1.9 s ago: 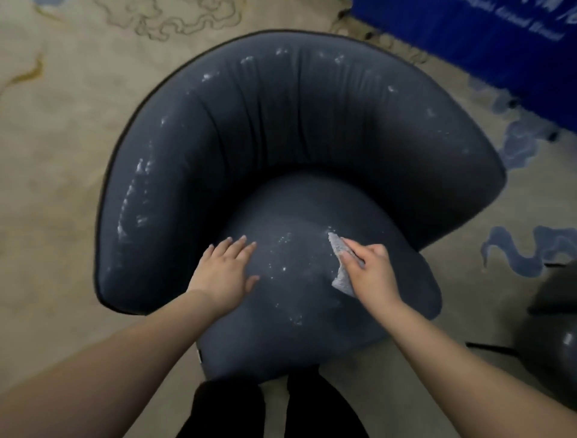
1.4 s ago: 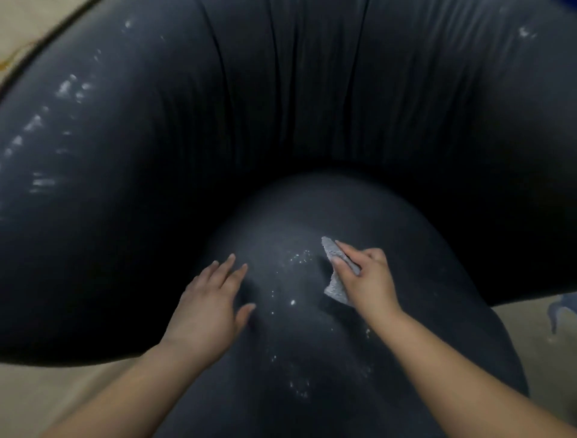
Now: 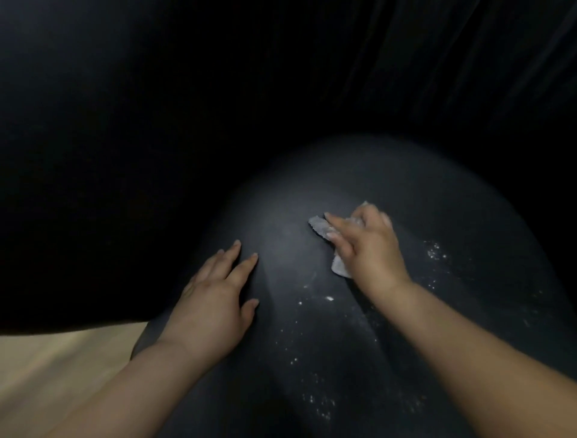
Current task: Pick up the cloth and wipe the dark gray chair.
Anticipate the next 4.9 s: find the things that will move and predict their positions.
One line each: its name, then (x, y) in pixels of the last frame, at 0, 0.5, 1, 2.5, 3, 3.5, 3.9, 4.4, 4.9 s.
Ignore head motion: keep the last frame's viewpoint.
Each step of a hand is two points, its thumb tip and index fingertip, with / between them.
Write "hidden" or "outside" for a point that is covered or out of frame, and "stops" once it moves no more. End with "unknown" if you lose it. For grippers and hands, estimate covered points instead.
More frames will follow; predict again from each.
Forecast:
small light gray cloth: (341, 237) (316, 284) (316, 309) (324, 325) (345, 362) (351, 392) (494, 385) (501, 369) (473, 348)
left hand: (259, 295)/(255, 244) (232, 322)/(229, 268) (222, 339)/(219, 284) (225, 393)/(210, 308) (262, 402)/(258, 314) (317, 404)/(315, 317) (346, 380)/(343, 293) (362, 348)/(351, 262) (386, 316)/(362, 231)
right hand: (328, 230)/(325, 214) (297, 291)/(294, 269) (289, 329)/(302, 294) (312, 318)/(322, 311) (327, 356)/(337, 342) (335, 397)/(332, 372) (489, 377)/(500, 359) (491, 361)/(510, 341) (451, 345)/(448, 322)

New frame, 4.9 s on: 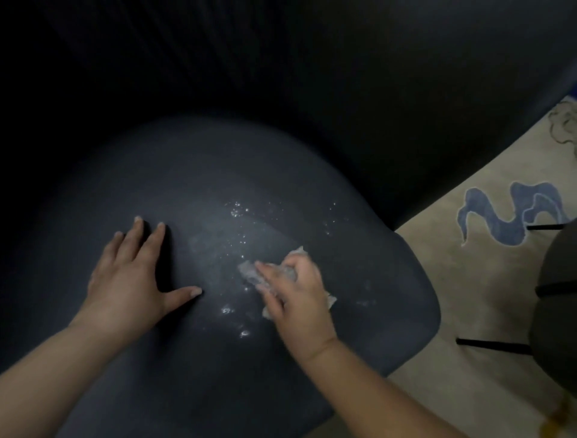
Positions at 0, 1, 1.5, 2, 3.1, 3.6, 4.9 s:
small light gray cloth: (278, 277) (350, 210) (345, 193) (257, 189) (269, 216) (306, 260) (212, 300)
left hand: (203, 289)/(159, 220) (209, 287)/(160, 215) (209, 285)/(160, 213) (207, 284)/(159, 213) (178, 294)/(152, 239) (196, 299)/(175, 248) (155, 321)/(134, 271)
right hand: (259, 285)/(251, 266) (331, 209)/(343, 204) (335, 195)/(341, 181) (247, 218)/(241, 194) (268, 232)/(260, 212) (301, 280)/(296, 255) (210, 319)/(196, 294)

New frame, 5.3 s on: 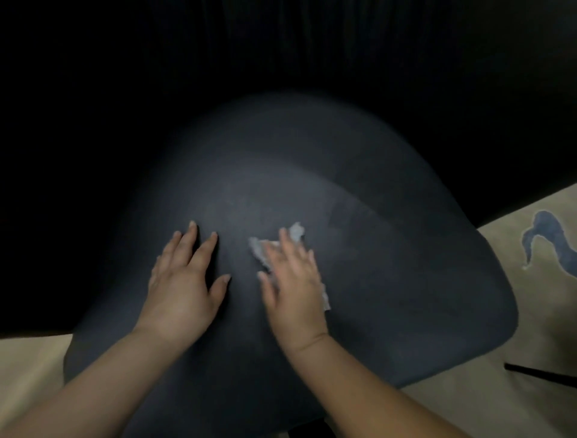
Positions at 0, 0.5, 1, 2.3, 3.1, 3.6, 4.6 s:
small light gray cloth: (278, 253) (250, 290) (240, 284) (273, 178) outside outside outside
left hand: (227, 276)/(212, 231) (215, 292)/(200, 245) (204, 310)/(187, 263) (167, 212)/(156, 167) unknown
right hand: (265, 270)/(267, 240) (248, 311)/(237, 284) (242, 307)/(225, 284) (275, 193)/(264, 175) unknown

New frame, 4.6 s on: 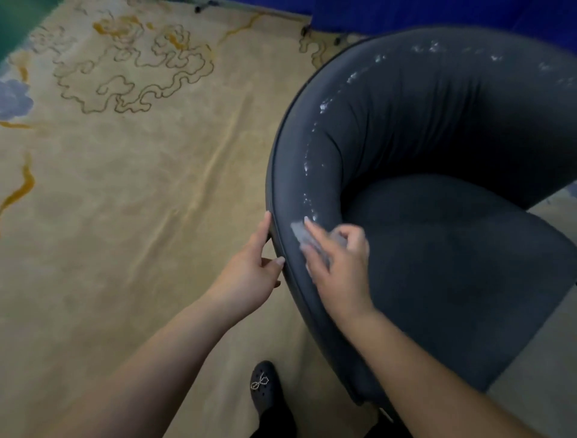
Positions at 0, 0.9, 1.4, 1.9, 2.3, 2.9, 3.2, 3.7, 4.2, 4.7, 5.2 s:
small light gray cloth: (316, 243) (301, 188) (303, 141) (323, 95) (330, 90) (383, 40) (354, 70) (372, 60) (413, 39) (415, 44) (449, 32)
left hand: (283, 256)/(270, 207) (277, 198)/(274, 140) (286, 165)/(283, 112) (296, 128)/(306, 70) (309, 105)/(325, 56) (327, 82)/(352, 42) (332, 80)/(357, 37) (358, 65)/(385, 24) (383, 54)/(420, 24) (408, 42)/(452, 17) (425, 41)/(468, 21)
right hand: (305, 242)/(307, 218) (293, 192)/(294, 170) (296, 144)/(297, 123) (316, 97)/(326, 77) (325, 89)/(335, 75) (378, 39)/(387, 24) (346, 72)/(355, 59) (365, 61)/(378, 46) (411, 37)/(428, 27) (413, 43)/(430, 33) (447, 32)/(464, 23)

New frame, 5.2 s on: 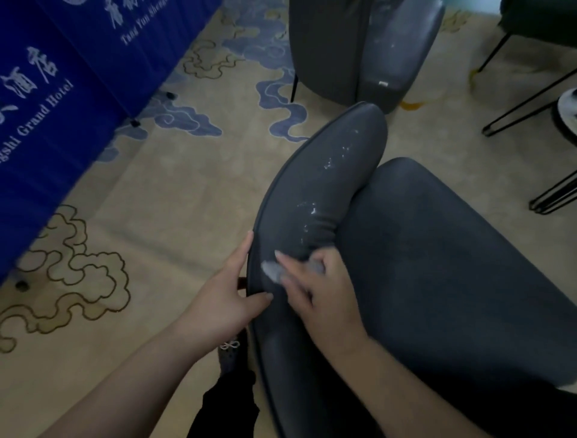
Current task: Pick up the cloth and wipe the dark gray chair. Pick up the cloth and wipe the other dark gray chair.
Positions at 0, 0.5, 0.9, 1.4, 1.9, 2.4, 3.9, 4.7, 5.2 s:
small light gray cloth: (288, 272) (304, 202) (310, 200) (325, 168) (346, 146) (354, 118) (367, 169) (341, 48) (399, 7)
left hand: (268, 293)/(251, 227) (274, 238)/(269, 181) (286, 204)/(293, 151) (303, 184)/(311, 134) (332, 168)/(330, 115) (334, 165)/(333, 115) (336, 163)/(326, 119) (256, 29)/(277, 10) outside
right hand: (285, 273)/(278, 248) (300, 201)/(299, 181) (305, 199)/(308, 179) (322, 165)/(327, 148) (342, 145)/(349, 127) (348, 116)/(354, 102) (374, 163)/(382, 155) (346, 34)/(356, 39) outside/(412, 4)

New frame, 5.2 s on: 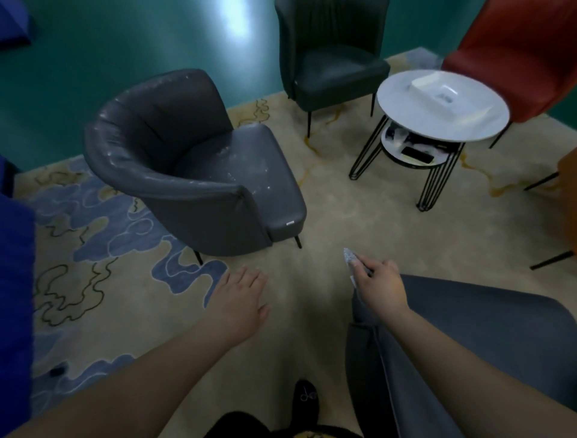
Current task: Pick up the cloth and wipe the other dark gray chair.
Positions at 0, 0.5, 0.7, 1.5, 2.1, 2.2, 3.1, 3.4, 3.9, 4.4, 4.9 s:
small light gray cloth: (352, 266) (334, 193) (331, 170) (336, 92) (288, 65) (282, 61) (252, 129) (255, 173) (249, 189) (259, 193) (267, 192)
left hand: (272, 299)/(267, 266) (266, 216)/(265, 192) (265, 187)/(266, 166) (290, 125)/(275, 118) (260, 108)/(244, 104) (257, 105)/(240, 103) (273, 159)/(260, 170) (274, 185)/(263, 196) (277, 196)/(267, 207) (278, 197)/(265, 207) (276, 193)/(262, 201)
right hand: (354, 259)/(354, 251) (334, 188)/(336, 185) (329, 165)/(333, 163) (334, 90)/(331, 88) (289, 62)/(284, 62) (282, 58)/(277, 59) (261, 132)/(244, 131) (262, 174)/(246, 175) (257, 187)/(248, 189) (267, 191)/(258, 193) (273, 188)/(265, 191)

